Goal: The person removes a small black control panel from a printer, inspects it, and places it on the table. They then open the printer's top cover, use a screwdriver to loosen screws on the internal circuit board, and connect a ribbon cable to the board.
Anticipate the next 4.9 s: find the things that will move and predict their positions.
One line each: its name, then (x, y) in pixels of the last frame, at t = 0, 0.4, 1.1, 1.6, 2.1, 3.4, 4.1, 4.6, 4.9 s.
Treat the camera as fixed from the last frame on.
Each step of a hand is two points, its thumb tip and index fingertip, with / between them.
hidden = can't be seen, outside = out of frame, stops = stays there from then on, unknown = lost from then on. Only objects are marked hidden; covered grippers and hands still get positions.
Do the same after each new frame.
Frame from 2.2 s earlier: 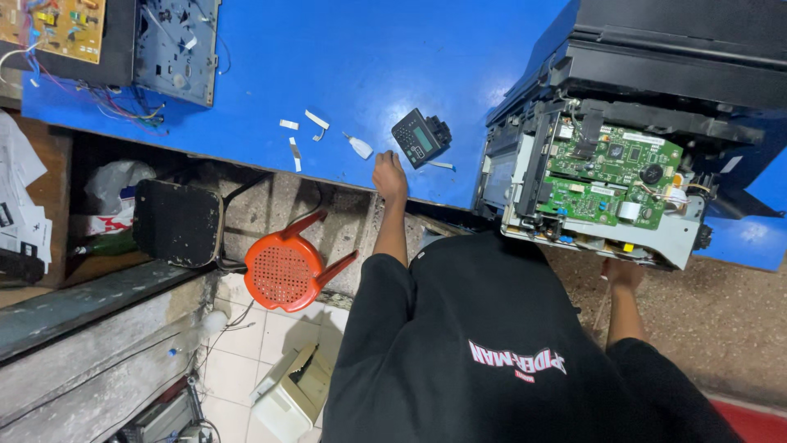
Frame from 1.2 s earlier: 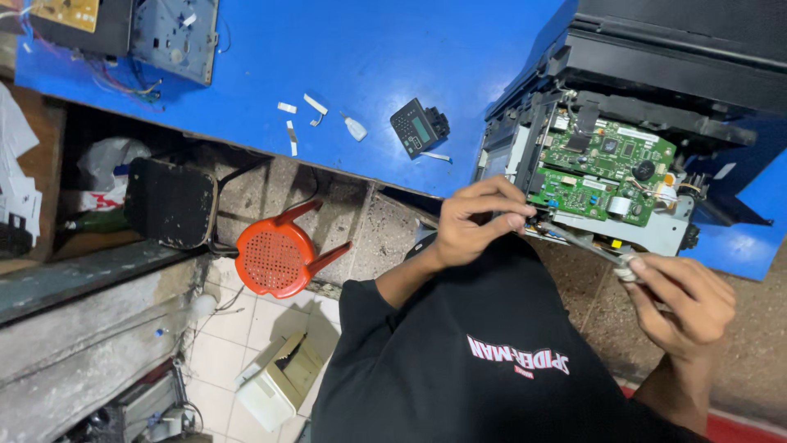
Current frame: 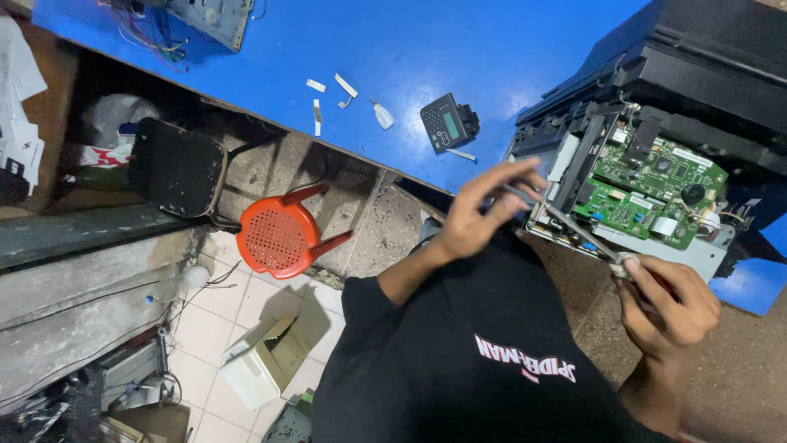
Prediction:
red-handled screwdriver: (621, 262) (649, 271) (659, 265) (675, 262) (748, 233) (764, 147) (766, 132) (778, 136) (779, 123)
small white dropper bottle: (382, 116) (382, 116) (398, 88) (391, 79) (382, 117) (401, 127) stops
left hand: (511, 198)/(524, 168) (397, 124)/(361, 124) (394, 96)/(393, 80) (394, 89)/(384, 69) (386, 115)/(372, 98) (601, 125)/(593, 115) stops
right hand: (621, 270)/(631, 259) (645, 278)/(661, 270) (653, 271)/(671, 262) (668, 270)/(704, 266) (760, 275)/outside outside outside outside outside

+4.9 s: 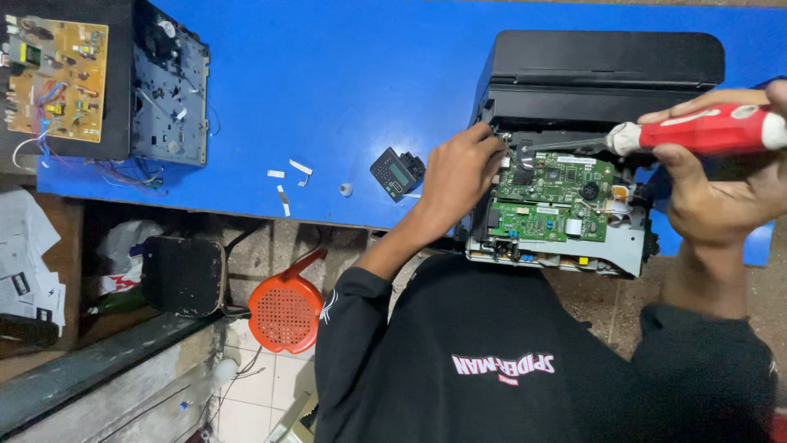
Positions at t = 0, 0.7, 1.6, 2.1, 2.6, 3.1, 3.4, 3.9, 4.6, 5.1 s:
red-handled screwdriver: (630, 138) (660, 135) (650, 170) (634, 163) (630, 157) (589, 150) (575, 151) (556, 147) (540, 135) (541, 98)
left hand: (501, 155)/(500, 150) (512, 174)/(516, 161) (510, 162)/(514, 153) (525, 151)/(517, 146) (497, 172)/(500, 158) (499, 170)/(499, 159) (501, 167)/(499, 157) (499, 165)/(498, 155) (516, 161)/(514, 141) (520, 143)/(521, 121)
right hand: (652, 140)/(711, 115) (702, 142)/(722, 125) (694, 176)/(730, 156) (659, 171)/(776, 124) (658, 160)/(717, 128) (596, 164)/(670, 114) (575, 160)/(636, 114) (549, 156)/(588, 108) (500, 149)/(539, 100) (520, 102)/(576, 55)

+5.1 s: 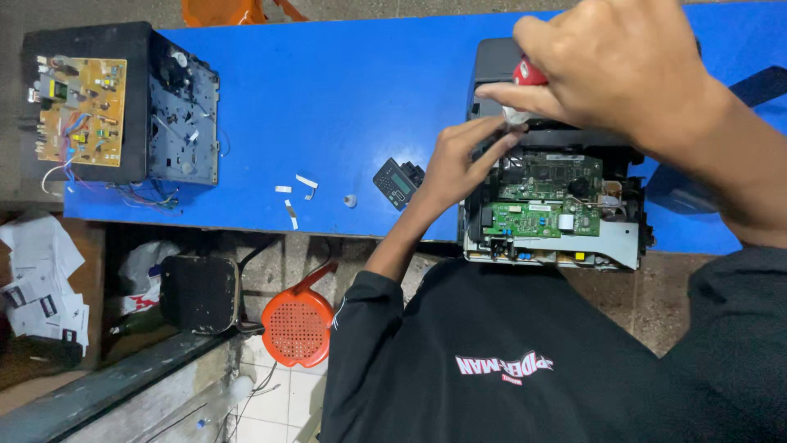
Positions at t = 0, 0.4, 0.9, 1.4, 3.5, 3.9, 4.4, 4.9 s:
red-handled screwdriver: (523, 98) (520, 126) (508, 111) (513, 104) outside outside outside (758, 249)
left hand: (511, 144)/(511, 124) (512, 154)/(509, 132) (504, 141)/(506, 126) (501, 139)/(501, 128) (495, 134)/(500, 120) (489, 153)/(488, 139) (495, 167)/(506, 157) (509, 162)/(516, 148)
right hand: (503, 103)/(552, 57) (516, 130)/(550, 96) (502, 126)/(534, 78) (509, 121)/(524, 85) outside outside outside outside

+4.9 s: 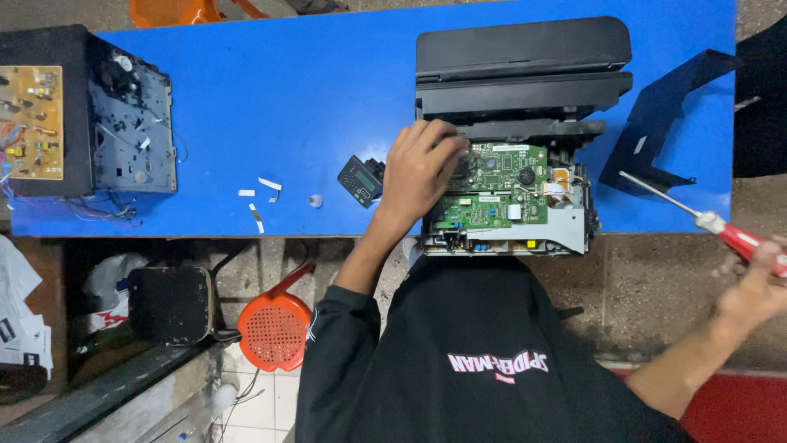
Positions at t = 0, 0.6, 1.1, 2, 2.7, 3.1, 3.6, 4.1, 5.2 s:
red-handled screwdriver: (712, 223) (605, 214) hidden hidden hidden hidden hidden hidden hidden
left hand: (458, 156)/(462, 142) (463, 153)/(454, 145) (446, 167)/(438, 160) (457, 183)/(451, 171) (455, 182)/(450, 170) (456, 180)/(454, 171) (457, 180)/(456, 168) (457, 178)/(455, 164) (452, 175)/(455, 171)
right hand: (762, 251)/(759, 244) (605, 215)/(621, 206) (566, 212)/(580, 198) (462, 188)/(472, 173) (460, 180)/(469, 175) (460, 177)/(471, 173) (461, 177)/(473, 174) (460, 176)/(473, 170) (481, 169)/(480, 162)

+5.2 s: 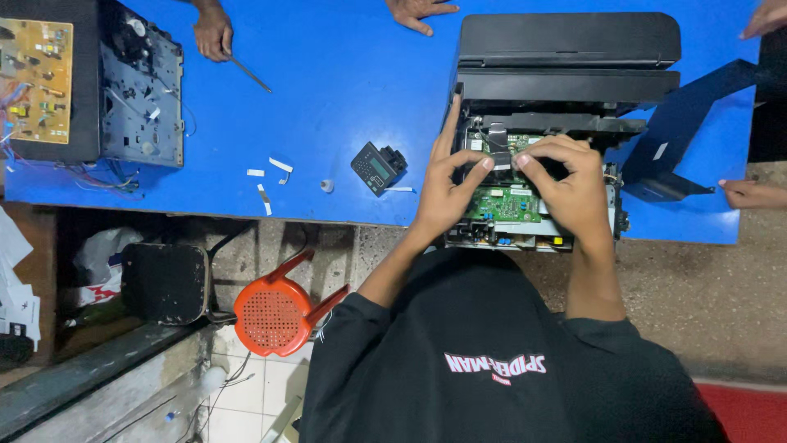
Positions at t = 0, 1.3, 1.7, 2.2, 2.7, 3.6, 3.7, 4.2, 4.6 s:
left hand: (489, 164)/(491, 161) (488, 161)/(489, 157) (488, 161)/(487, 159) (489, 158)/(486, 158) (492, 159)/(489, 159) (487, 166)/(484, 167) (483, 166)/(480, 168) (474, 162)/(496, 144) (476, 153)/(486, 137)
right hand: (520, 160)/(520, 154) (500, 172)/(521, 145) (501, 164)/(511, 158) (505, 163)/(515, 156) (510, 161)/(522, 162) (505, 174)/(502, 164) (503, 175)/(500, 165) (504, 174)/(502, 159) (510, 171)/(508, 157)

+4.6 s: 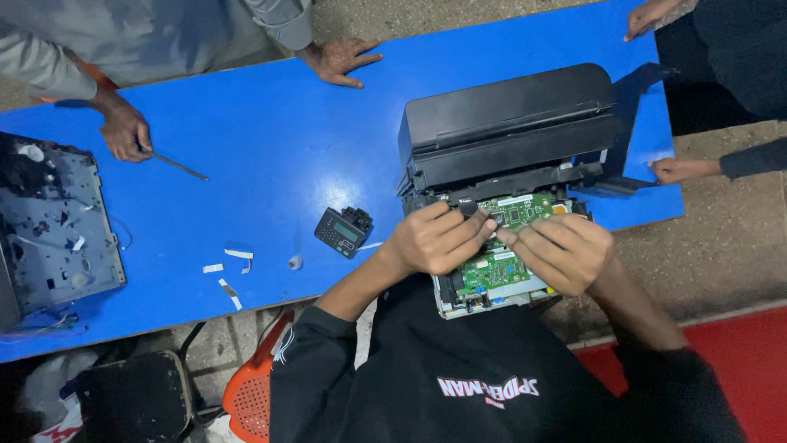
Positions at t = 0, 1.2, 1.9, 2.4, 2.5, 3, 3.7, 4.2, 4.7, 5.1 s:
left hand: (479, 232)/(488, 218) (484, 224)/(480, 219) (483, 230)/(483, 219) (480, 226)/(472, 226) (479, 226)/(468, 229) stops
right hand: (519, 242)/(515, 231) (490, 230)/(499, 229) (491, 232)/(502, 227) (500, 247)/(499, 233) (500, 247)/(498, 233) (499, 244)/(498, 233) (504, 235)/(519, 202) (503, 239)/(519, 209) (505, 242)/(524, 213) (503, 246)/(520, 213)

